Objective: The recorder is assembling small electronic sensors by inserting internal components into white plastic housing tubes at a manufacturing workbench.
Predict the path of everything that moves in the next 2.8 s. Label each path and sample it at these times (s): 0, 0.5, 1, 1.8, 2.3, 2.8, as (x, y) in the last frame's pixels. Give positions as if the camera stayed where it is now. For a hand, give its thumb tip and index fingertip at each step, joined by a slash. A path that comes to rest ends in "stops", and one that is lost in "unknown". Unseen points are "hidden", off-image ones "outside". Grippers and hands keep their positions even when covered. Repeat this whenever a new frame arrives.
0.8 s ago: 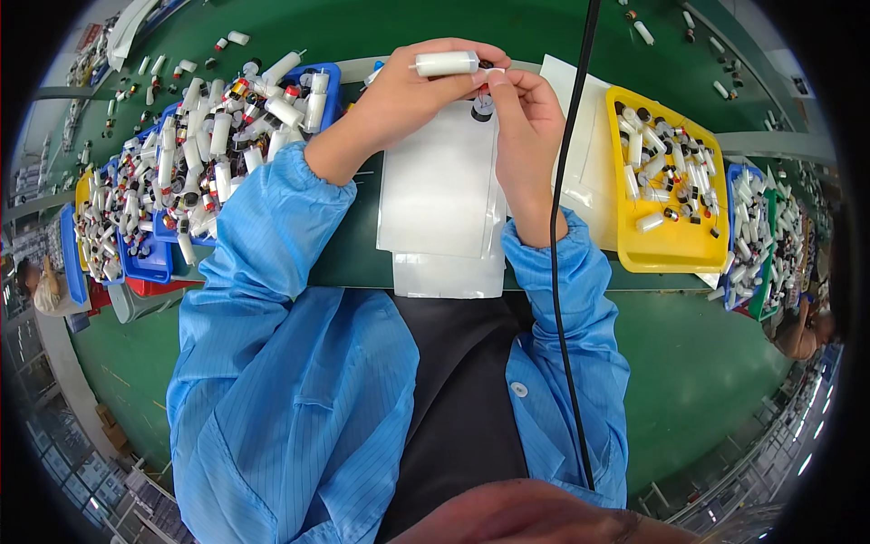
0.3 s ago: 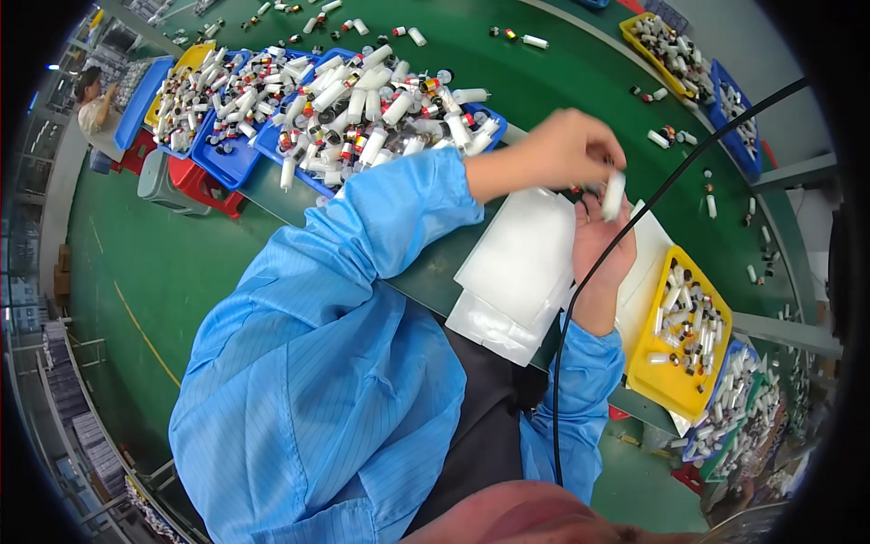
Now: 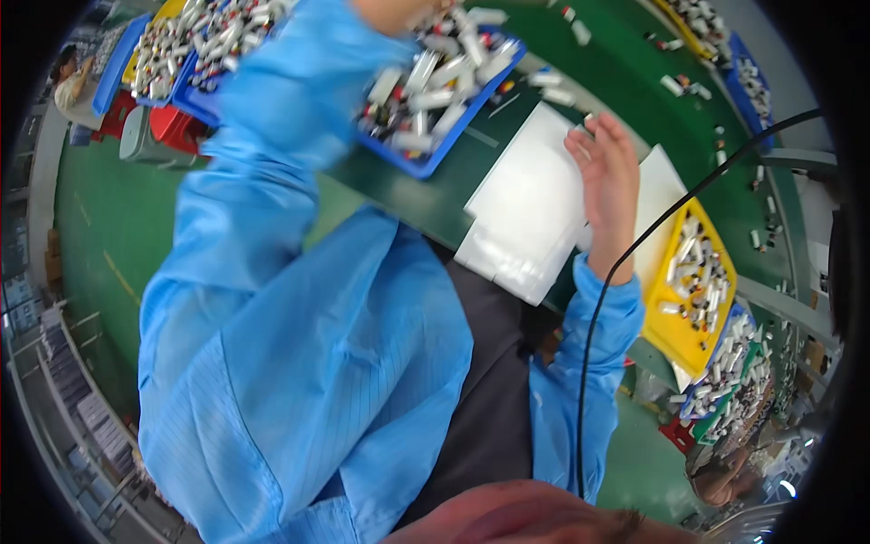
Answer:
blue tray heaped with white sensors: (432, 87) (382, 69) (391, 69) (586, 245) (537, 434) (469, 431)
left hand: outside (266, 35)/(269, 36) (273, 7)/(286, 17) (565, 5)/(567, 21) (612, 438)/(617, 413) (525, 414)/(513, 408)
right hand: (601, 129)/(598, 112) (468, 102)/(467, 89) (482, 105)/(475, 84) (597, 391)/(616, 373) (498, 513)/(521, 506) (432, 481)/(450, 478)

